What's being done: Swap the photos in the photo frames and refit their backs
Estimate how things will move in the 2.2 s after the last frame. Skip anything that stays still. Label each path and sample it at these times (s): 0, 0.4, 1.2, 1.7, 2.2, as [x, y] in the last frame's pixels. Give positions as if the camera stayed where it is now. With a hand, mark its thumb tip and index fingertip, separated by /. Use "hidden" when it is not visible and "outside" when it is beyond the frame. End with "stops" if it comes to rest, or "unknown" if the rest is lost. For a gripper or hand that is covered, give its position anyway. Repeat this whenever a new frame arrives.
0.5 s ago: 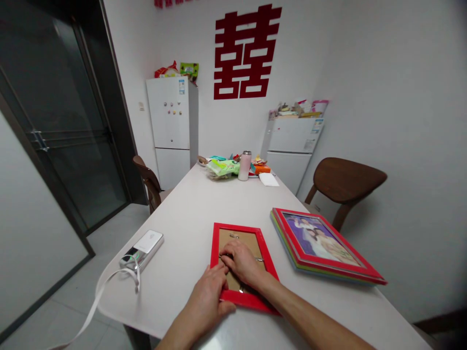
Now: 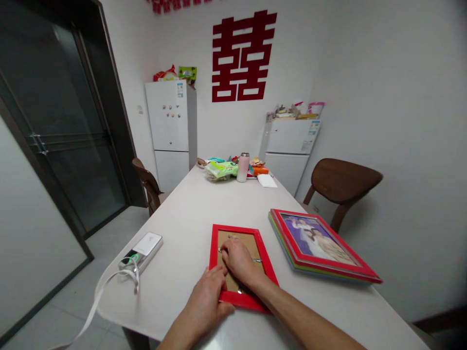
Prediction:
small red photo frame: [242, 266] [241, 266] [243, 266] [244, 266] [269, 237]
left hand: [230, 308]/[230, 274] [231, 307]/[232, 270] [230, 309]/[228, 273] [250, 314]/[251, 284] [272, 242]/[257, 231]
right hand: [226, 249]/[222, 252] [222, 249]/[222, 254] [233, 232]/[234, 234] [256, 227]/[253, 231] [281, 246]/[264, 242]

